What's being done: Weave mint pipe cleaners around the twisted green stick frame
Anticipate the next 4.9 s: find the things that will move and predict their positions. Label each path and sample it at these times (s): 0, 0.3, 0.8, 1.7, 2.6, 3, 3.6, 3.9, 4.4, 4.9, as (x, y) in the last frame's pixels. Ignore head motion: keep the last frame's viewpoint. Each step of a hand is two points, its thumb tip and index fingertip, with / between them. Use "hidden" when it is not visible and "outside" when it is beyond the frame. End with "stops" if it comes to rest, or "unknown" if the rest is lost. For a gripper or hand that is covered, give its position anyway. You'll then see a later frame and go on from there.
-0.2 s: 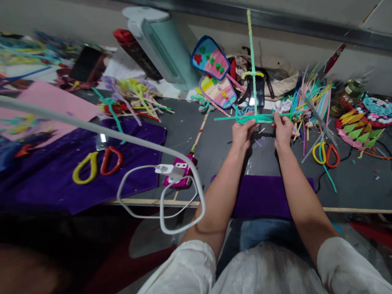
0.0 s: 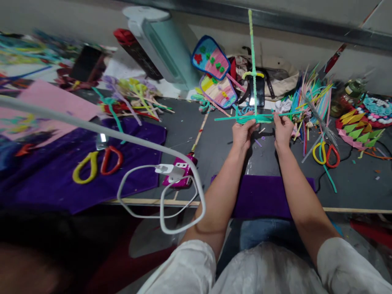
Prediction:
green stick frame with mint pipe cleaner weave: (255, 106) (255, 106) (250, 106) (257, 106) (260, 108) (259, 108) (256, 109) (257, 109) (258, 110) (262, 111)
left hand: (257, 119)/(250, 110) (256, 118)/(250, 111) (252, 116)/(245, 108) (256, 119)/(252, 113) (258, 121)/(255, 117) (257, 122)/(253, 117) (256, 121)/(251, 118) (258, 120)/(252, 119) (258, 121)/(253, 120) (260, 120)/(250, 121)

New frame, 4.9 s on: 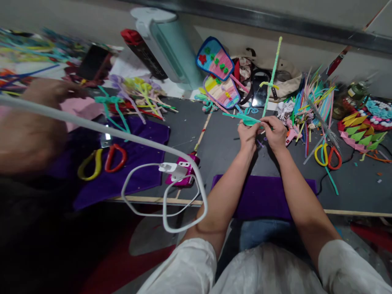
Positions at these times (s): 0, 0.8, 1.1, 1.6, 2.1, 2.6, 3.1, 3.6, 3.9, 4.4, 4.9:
green stick frame with mint pipe cleaner weave: (265, 112) (272, 111) (273, 111) (260, 110) (254, 108) stops
left hand: (263, 121)/(252, 122) (268, 124)/(262, 126) (269, 126)/(263, 127) (263, 120)/(258, 121) (255, 119)/(252, 119) (256, 120)/(252, 121) (257, 120)/(252, 121) (256, 118)/(251, 120) (256, 118)/(251, 121) (252, 114)/(252, 119) (255, 117)/(252, 122)
right hand: (262, 121)/(258, 123) (260, 122)/(258, 124) (260, 122)/(260, 123) (262, 119)/(260, 122) (267, 117)/(264, 118) (265, 119)/(264, 122) (271, 116)/(272, 121) stops

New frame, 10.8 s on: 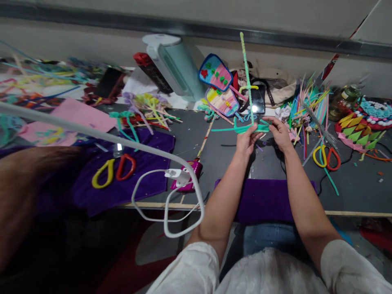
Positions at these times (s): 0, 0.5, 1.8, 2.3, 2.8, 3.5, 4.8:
green stick frame with mint pipe cleaner weave: (252, 114) (250, 114) (260, 115) (254, 114) (256, 116) (253, 115) (257, 115)
right hand: (266, 124)/(264, 120) (271, 121)/(272, 123) (271, 122)/(273, 126) (270, 120)/(271, 124) (270, 126)/(265, 120) (273, 120)/(275, 123) (270, 122)/(270, 124)

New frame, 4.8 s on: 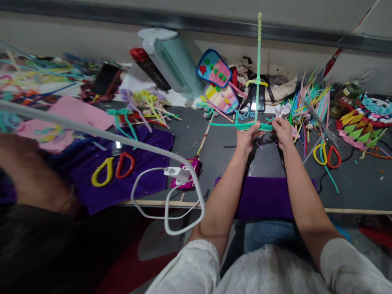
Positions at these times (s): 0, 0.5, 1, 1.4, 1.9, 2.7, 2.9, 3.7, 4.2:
right hand: (270, 119)/(270, 121) (271, 121)/(272, 113) (269, 122)/(267, 122) (274, 117)/(275, 120) (275, 117)/(279, 119) (271, 118)/(271, 121) (270, 116)/(271, 122) (274, 121)/(273, 125) (276, 113)/(276, 125)

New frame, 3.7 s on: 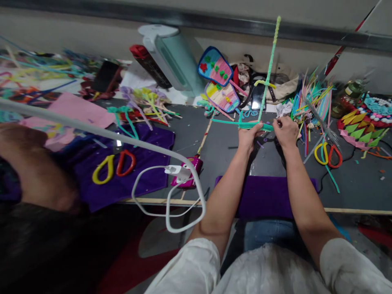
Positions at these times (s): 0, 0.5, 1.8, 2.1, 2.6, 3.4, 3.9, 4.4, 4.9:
right hand: (275, 120)/(274, 124) (278, 112)/(277, 124) (272, 118)/(274, 119) (271, 116)/(273, 120) (274, 120)/(274, 123) (277, 114)/(277, 119) (276, 120)/(275, 120) (275, 120)/(276, 121) (273, 119)/(275, 120)

